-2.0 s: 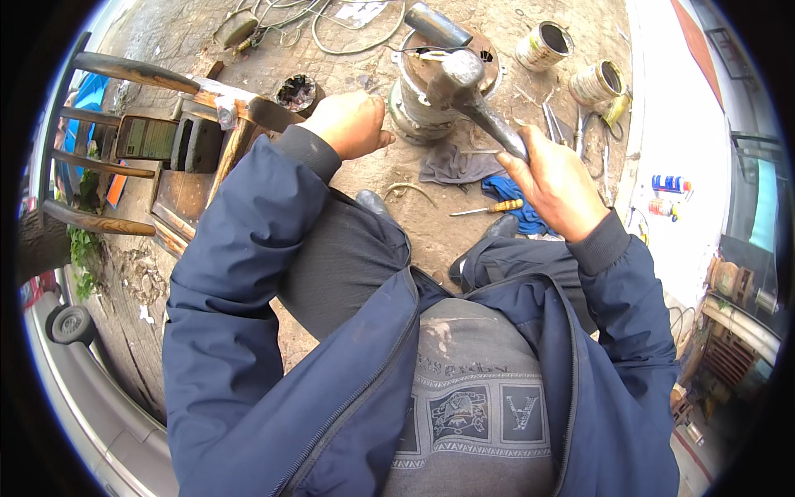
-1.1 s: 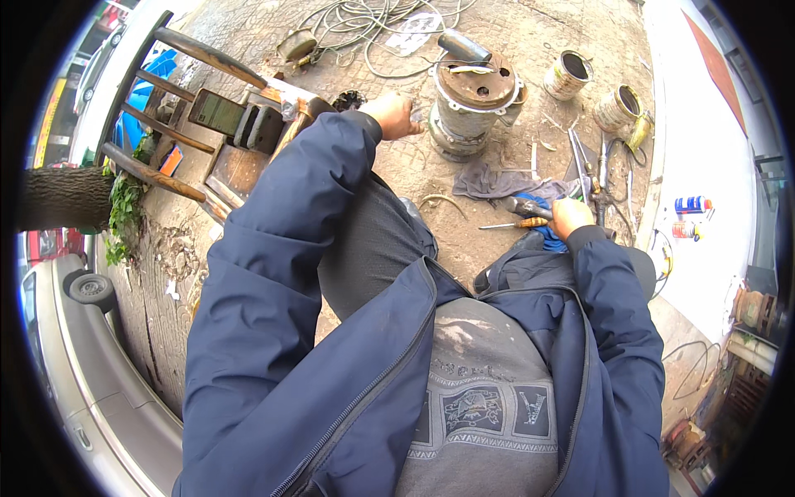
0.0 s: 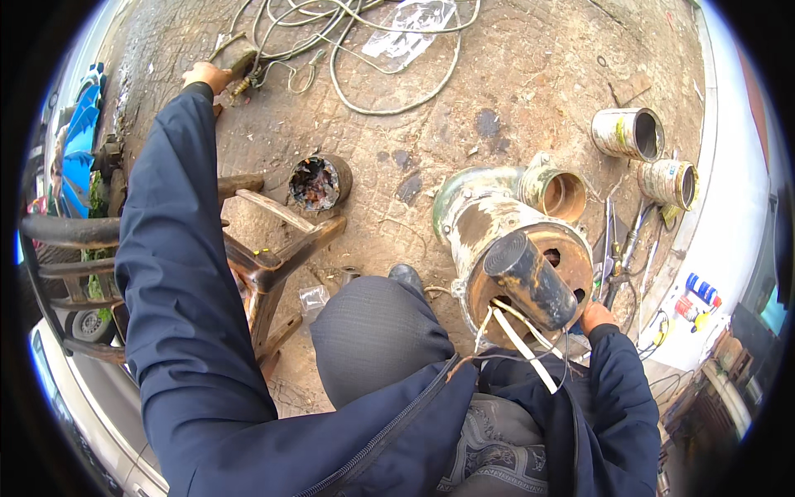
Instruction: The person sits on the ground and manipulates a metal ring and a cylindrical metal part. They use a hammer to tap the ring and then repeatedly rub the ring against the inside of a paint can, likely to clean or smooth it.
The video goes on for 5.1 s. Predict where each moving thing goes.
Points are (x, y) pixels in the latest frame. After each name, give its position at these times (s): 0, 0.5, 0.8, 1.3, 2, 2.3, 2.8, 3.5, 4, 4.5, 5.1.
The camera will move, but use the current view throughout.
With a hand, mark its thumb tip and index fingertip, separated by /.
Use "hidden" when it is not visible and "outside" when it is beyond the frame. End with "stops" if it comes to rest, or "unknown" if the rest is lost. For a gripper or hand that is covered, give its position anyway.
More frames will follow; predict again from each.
round metal pump end cap with wires: (241, 63) (248, 74) (236, 20) (763, 291) (586, 362) (574, 336) (562, 324) (579, 305) (580, 332) (584, 329) (590, 291)
left hand: (230, 74)/(210, 73) (246, 66)/(232, 59) outside unknown
right hand: (585, 308)/(588, 304) (579, 326)/(585, 321) (605, 283)/(606, 276) (655, 287)/(652, 275) (676, 347)/(669, 333) (602, 320)/(608, 298) (612, 302)/(617, 281) (612, 297)/(615, 283) (610, 303)/(611, 291) (615, 301)/(615, 291) (617, 288)/(616, 280)

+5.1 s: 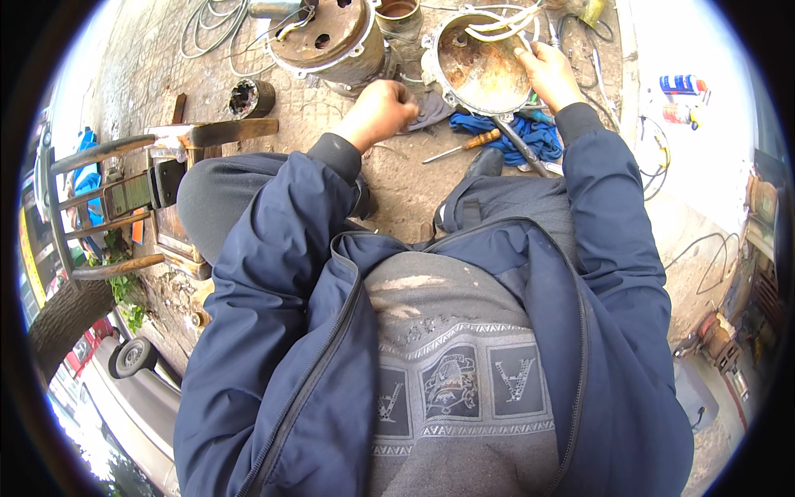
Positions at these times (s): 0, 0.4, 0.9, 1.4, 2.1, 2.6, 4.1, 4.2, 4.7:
round metal pump end cap with wires: (484, 65) (480, 68) (475, 74) (480, 66) (480, 50) (472, 51) (461, 77) (457, 81) (455, 107)
left hand: (409, 109)/(408, 108) (422, 90)/(419, 92) (436, 103)/(433, 109) (435, 87)/(440, 93) (423, 129)/(426, 115) (450, 87)/(450, 95) (412, 63)/(394, 44) (415, 55)/(399, 37) (443, 68)/(433, 60)
right hand: (516, 52)/(521, 54) (515, 50)/(521, 50) (511, 53)/(520, 55) (515, 54)/(524, 58) (519, 41)/(526, 47) (511, 45)/(520, 48) (497, 51)/(501, 47) (494, 53)/(495, 46) (473, 74)/(461, 55)

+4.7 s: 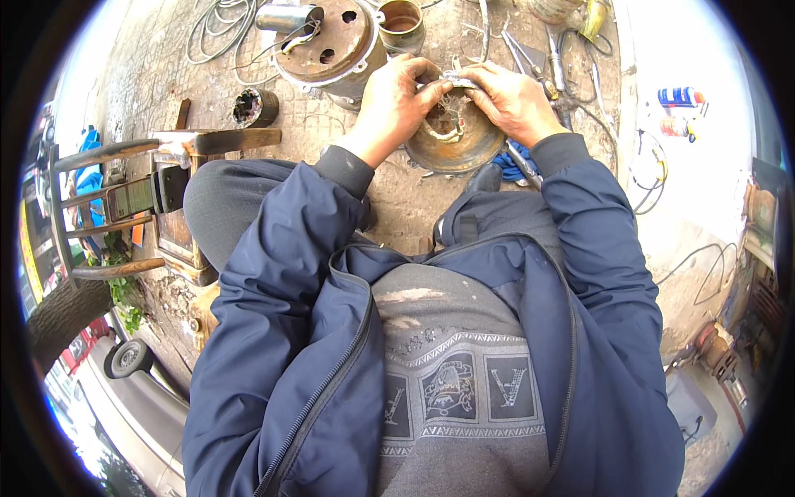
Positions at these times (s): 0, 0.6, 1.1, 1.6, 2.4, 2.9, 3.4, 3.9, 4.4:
round metal pump end cap with wires: (455, 124) (455, 133) (459, 122) (461, 131) (459, 112) (456, 116) (465, 117) (511, 49) (458, 71)
left hand: (445, 85)/(435, 77) (438, 83)/(427, 75) (415, 79)/(399, 71) (415, 98)/(401, 75) (432, 86)/(423, 65) (426, 73)/(421, 66) (414, 78)/(401, 74) (442, 64)/(441, 60) (430, 78)/(437, 85)
right hand: (473, 91)/(462, 73) (476, 98)/(462, 78) (486, 89)/(473, 69) (468, 98)/(461, 83) (494, 106)/(502, 73) (491, 107)/(488, 66) (498, 101)/(495, 70) (546, 49)/(524, 54) (494, 79)/(476, 91)

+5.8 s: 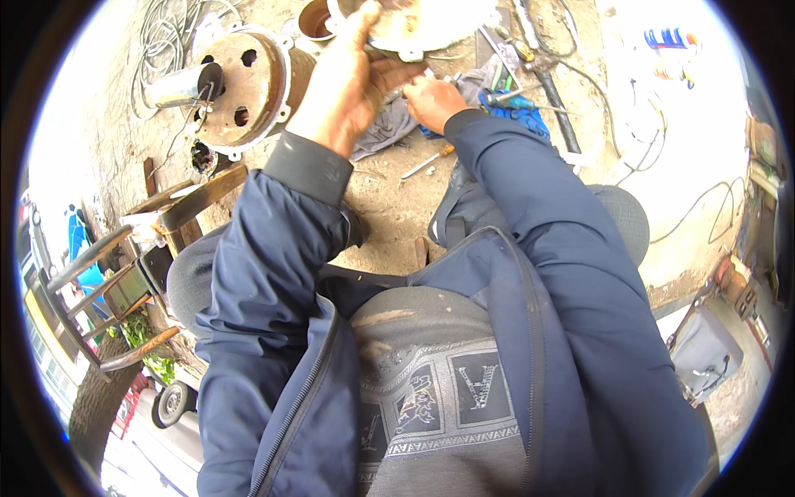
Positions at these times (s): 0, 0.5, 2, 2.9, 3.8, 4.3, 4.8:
round metal pump end cap with wires: (412, 15) (411, 48) (399, 95) (405, 86) (403, 89) (404, 92) (404, 96)
left hand: (374, 6)/(401, 18) (374, 64)/(389, 67) (375, 117)/(375, 123) (445, 97)/(431, 86) (446, 101)/(433, 92) (446, 113)/(432, 108) (438, 125)/(429, 116)
right hand: (413, 102)/(417, 103) (404, 84)/(395, 73) (477, 98)/(472, 74) (454, 77)/(444, 63) (438, 62)/(427, 53) (427, 56)/(424, 53) (419, 54)/(420, 55)

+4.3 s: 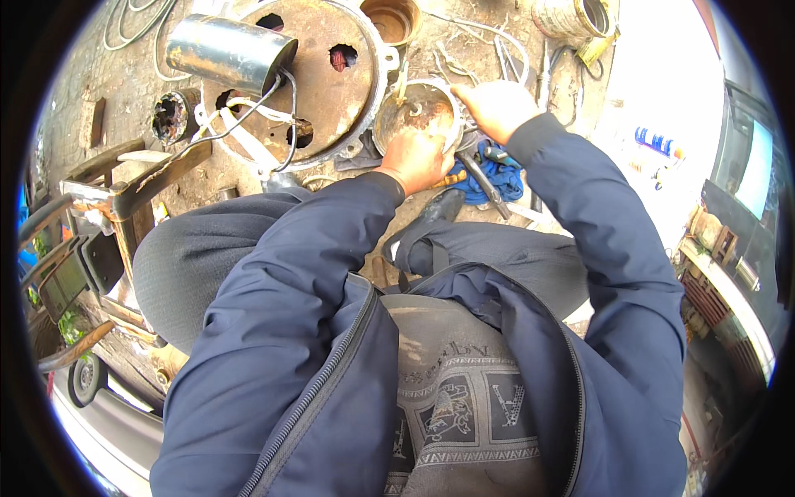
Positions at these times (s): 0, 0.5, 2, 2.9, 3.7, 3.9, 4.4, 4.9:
left hand: (451, 156)/(438, 146) (439, 164)/(433, 152) (473, 133)/(460, 127) (467, 151)/(456, 140) (459, 150)/(448, 139) (456, 155)/(446, 143) (448, 162)/(449, 144) (439, 178)/(446, 156)
right hand: (466, 103)/(461, 96) (457, 96)/(452, 93) (494, 140)/(488, 113) (463, 86)/(454, 77) (480, 89)/(457, 77) (465, 85)/(448, 79) (479, 77)/(464, 62) (484, 141)/(466, 114)

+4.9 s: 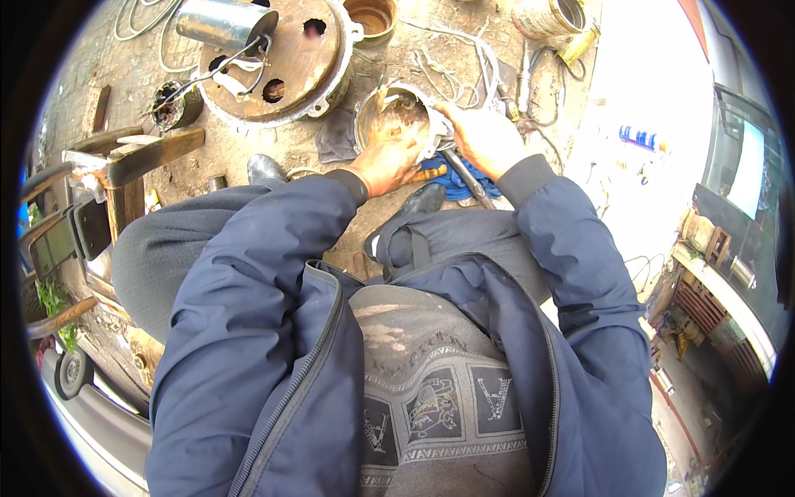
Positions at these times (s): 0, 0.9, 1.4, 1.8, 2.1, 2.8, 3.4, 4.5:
round metal pump end cap with wires: (399, 123) (397, 127) (400, 130) (405, 125) (405, 124) (404, 127) (407, 131) (420, 114)
left hand: (417, 168)/(424, 146) (442, 155)/(431, 150) (440, 161)/(426, 156) (447, 152)/(436, 148) (449, 153)/(437, 145) (447, 160)/(432, 152) (439, 171)/(432, 159) (465, 140)/(453, 132)
right hand: (459, 128)/(441, 102) (421, 97)/(401, 89) (391, 94)/(394, 95) (459, 110)/(446, 88) (470, 144)/(457, 115) (435, 97)/(423, 87) (423, 90)/(411, 88) (484, 137)/(476, 116)

